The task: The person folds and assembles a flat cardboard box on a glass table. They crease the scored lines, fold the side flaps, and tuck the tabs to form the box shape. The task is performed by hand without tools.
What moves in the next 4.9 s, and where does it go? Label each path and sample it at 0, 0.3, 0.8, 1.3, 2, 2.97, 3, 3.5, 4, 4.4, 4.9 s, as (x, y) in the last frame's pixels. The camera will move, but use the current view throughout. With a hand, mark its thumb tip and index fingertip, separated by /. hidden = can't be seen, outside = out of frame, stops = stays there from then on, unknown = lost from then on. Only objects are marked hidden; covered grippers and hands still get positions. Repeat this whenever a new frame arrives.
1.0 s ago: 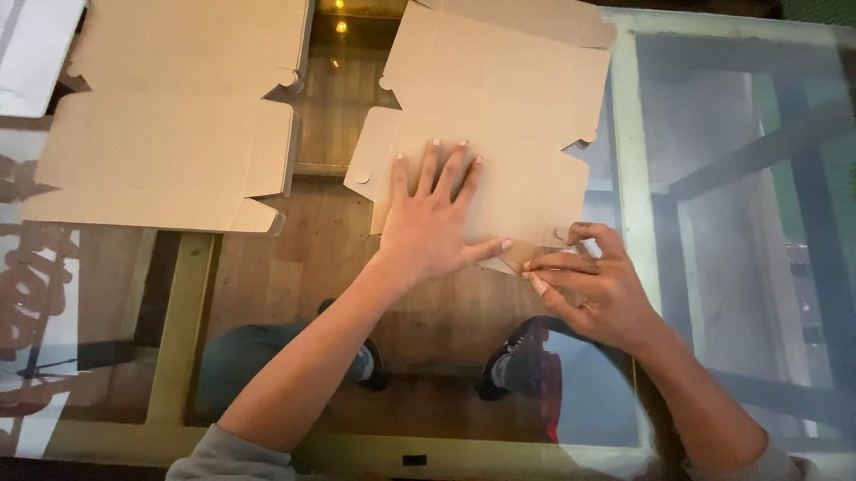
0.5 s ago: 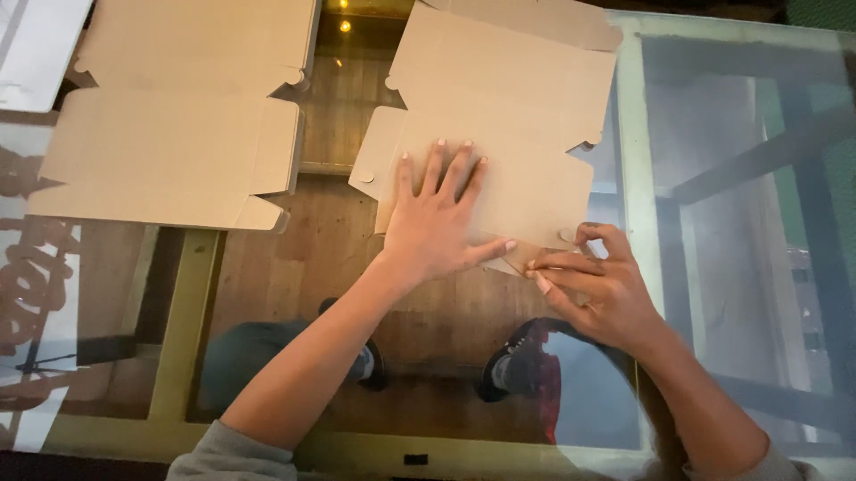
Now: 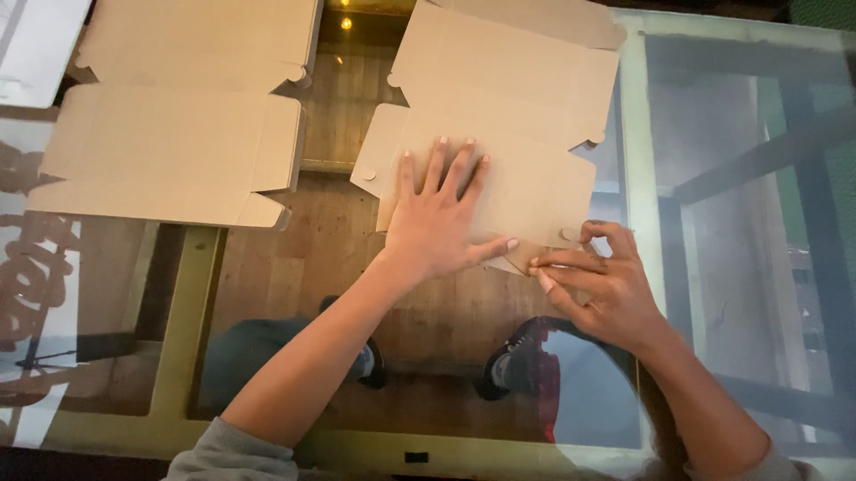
flat brown cardboard box blank: (491, 131) (490, 130) (491, 130) (493, 132) (497, 162) stops
left hand: (514, 245)/(486, 163) (514, 244)/(486, 163) (515, 245)/(487, 163) (513, 249)/(484, 172) (510, 276)/(494, 237) (503, 226)/(489, 203) (506, 228)/(490, 202) (531, 246)/(515, 195) (508, 247)/(535, 221) (508, 265)/(536, 222) (508, 265)/(533, 226)
right hand: (539, 280)/(539, 266) (541, 280)/(540, 265) (537, 286)/(535, 271) (580, 232)/(601, 209) (572, 228)/(590, 208) (572, 237)/(585, 227) (572, 236)/(586, 225) (556, 257)/(543, 239) (538, 279)/(533, 245) (546, 265)/(539, 244) (538, 305)/(531, 300)

